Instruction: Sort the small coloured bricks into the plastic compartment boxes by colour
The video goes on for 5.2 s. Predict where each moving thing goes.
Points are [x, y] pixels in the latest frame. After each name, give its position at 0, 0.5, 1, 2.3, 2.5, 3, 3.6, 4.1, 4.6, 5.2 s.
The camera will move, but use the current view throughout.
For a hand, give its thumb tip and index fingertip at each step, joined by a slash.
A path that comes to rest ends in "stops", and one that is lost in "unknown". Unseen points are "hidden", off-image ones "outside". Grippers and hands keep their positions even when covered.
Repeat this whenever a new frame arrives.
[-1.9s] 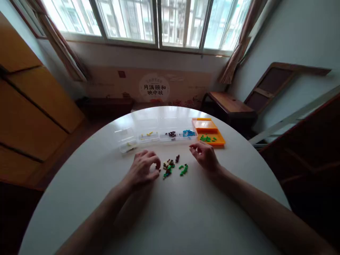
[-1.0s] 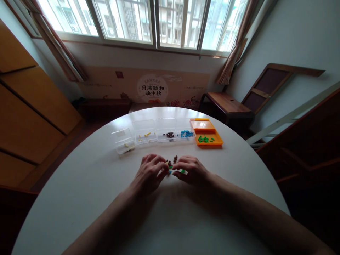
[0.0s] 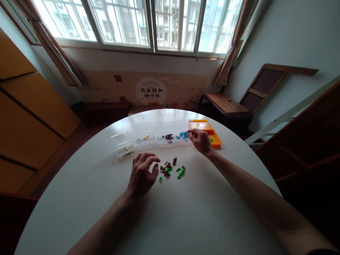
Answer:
small green brick: [160, 179] [160, 179] [160, 179] [206, 138] hidden hidden hidden hidden hidden hidden
left hand: [155, 164]/[159, 163] [154, 177]/[159, 176] [159, 178]/[163, 179] [170, 168]/[171, 170] [170, 169]/[171, 170] [177, 178]/[182, 178] [176, 177]/[179, 178] [176, 171]/[177, 172] [177, 174]/[177, 176] [178, 178]/[176, 180]
right hand: [188, 133]/[186, 133] [188, 154]/[185, 153] [184, 160]/[181, 160] [205, 137]/[205, 137] [211, 134]/[213, 130] [201, 142]/[201, 137] [195, 150]/[193, 146] [183, 168]/[181, 169] [181, 171]/[179, 174] [208, 137]/[205, 136]

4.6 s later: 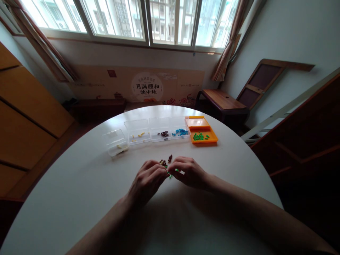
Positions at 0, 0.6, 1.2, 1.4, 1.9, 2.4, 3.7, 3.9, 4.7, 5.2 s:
right hand: [171, 172]/[170, 175] [202, 135]/[200, 134] [197, 141]/[194, 140] [195, 142]/[193, 141] [173, 173]/[167, 172] [171, 174]/[166, 175] [194, 140]/[192, 140] [181, 155]/[179, 154] [171, 176]/[166, 177] [196, 138]/[196, 138]

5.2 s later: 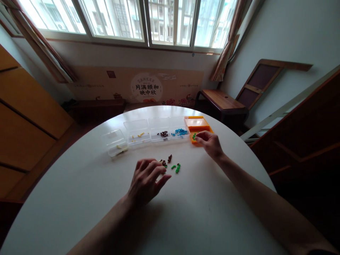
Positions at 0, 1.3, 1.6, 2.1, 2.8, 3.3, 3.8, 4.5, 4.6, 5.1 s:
left hand: [169, 174]/[165, 174] [162, 172]/[167, 169] [162, 172]/[165, 170] [161, 171]/[164, 172] [166, 175]/[170, 176] [166, 174]/[169, 175] [162, 176]/[169, 176] [165, 175]/[168, 177] [165, 174]/[168, 175] [167, 170]/[170, 170]
right hand: [195, 138]/[195, 138] [183, 156]/[180, 155] [182, 157]/[179, 157] [179, 164]/[176, 165] [172, 174]/[169, 176] [201, 136]/[200, 136] [201, 138]/[199, 137] [194, 144]/[192, 143] [189, 149]/[187, 148] [173, 172]/[169, 173]

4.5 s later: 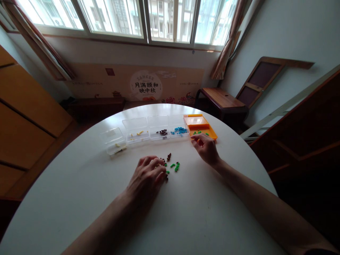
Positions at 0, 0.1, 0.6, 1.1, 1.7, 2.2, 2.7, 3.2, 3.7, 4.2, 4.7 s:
small green brick: [168, 173] [168, 173] [168, 173] [168, 173] [168, 173] [166, 173] [168, 165] [171, 163] [200, 134] hidden hidden
left hand: [164, 172]/[166, 174] [164, 171]/[166, 172] [166, 167]/[169, 167] [166, 168]/[167, 170] [163, 172]/[166, 172] [163, 173]/[167, 175] [165, 168]/[168, 168] [167, 169]/[166, 171] [164, 169]/[165, 170] [159, 169]/[165, 167] [162, 169]/[167, 168]
right hand: [193, 141]/[191, 140] [188, 146]/[186, 144] [171, 169]/[167, 170] [171, 167]/[168, 168] [203, 132]/[202, 130] [194, 137]/[192, 137] [171, 170]/[166, 169] [174, 165]/[170, 166] [202, 134]/[200, 132] [196, 138]/[193, 136] [189, 143]/[187, 142]

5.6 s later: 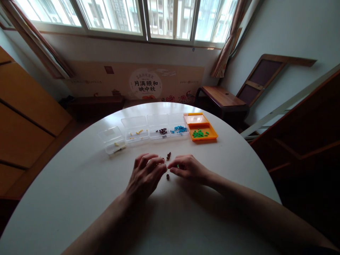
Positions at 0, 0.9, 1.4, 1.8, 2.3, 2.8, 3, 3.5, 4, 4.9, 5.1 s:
small green brick: [171, 167] [171, 167] [171, 167] [171, 167] [171, 167] [172, 167] [170, 168] [167, 173] [167, 171] [196, 132] [201, 130]
left hand: [164, 169]/[166, 169] [165, 172]/[168, 172] [167, 173]/[170, 175] [166, 174]/[170, 177] [167, 180]/[172, 173] [167, 179]/[171, 170] [165, 176]/[169, 172] [162, 173]/[165, 175] [163, 172]/[165, 173] [168, 178]/[170, 172] [168, 180]/[171, 171]
right hand: [171, 171]/[168, 171] [171, 172]/[167, 174] [173, 171]/[168, 175] [171, 168]/[170, 172] [203, 130]/[201, 129] [198, 135]/[196, 135] [195, 138]/[192, 137] [182, 154]/[178, 154] [177, 161]/[173, 162] [196, 134]/[194, 133] [201, 131]/[200, 129]

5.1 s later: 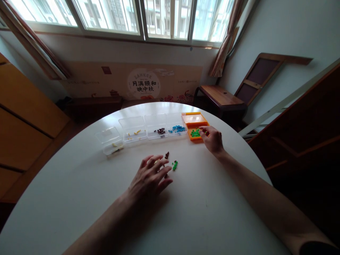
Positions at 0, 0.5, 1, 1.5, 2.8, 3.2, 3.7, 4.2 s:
green and brown brick cluster: [175, 166] [175, 166] hidden hidden [175, 168] [171, 171] [174, 172] [174, 172]
left hand: [170, 178]/[172, 169] [167, 176]/[171, 174] [168, 170]/[171, 171] [167, 169]/[170, 170] [168, 173]/[171, 169] [165, 171]/[168, 172] [166, 167]/[171, 167] [168, 168]/[168, 171]
right hand: [201, 131]/[199, 129] [193, 137]/[191, 136] [174, 166]/[171, 167] [172, 168]/[169, 170] [178, 165]/[175, 167] [173, 171]/[172, 171] [173, 170]/[168, 171] [176, 160]/[174, 162]

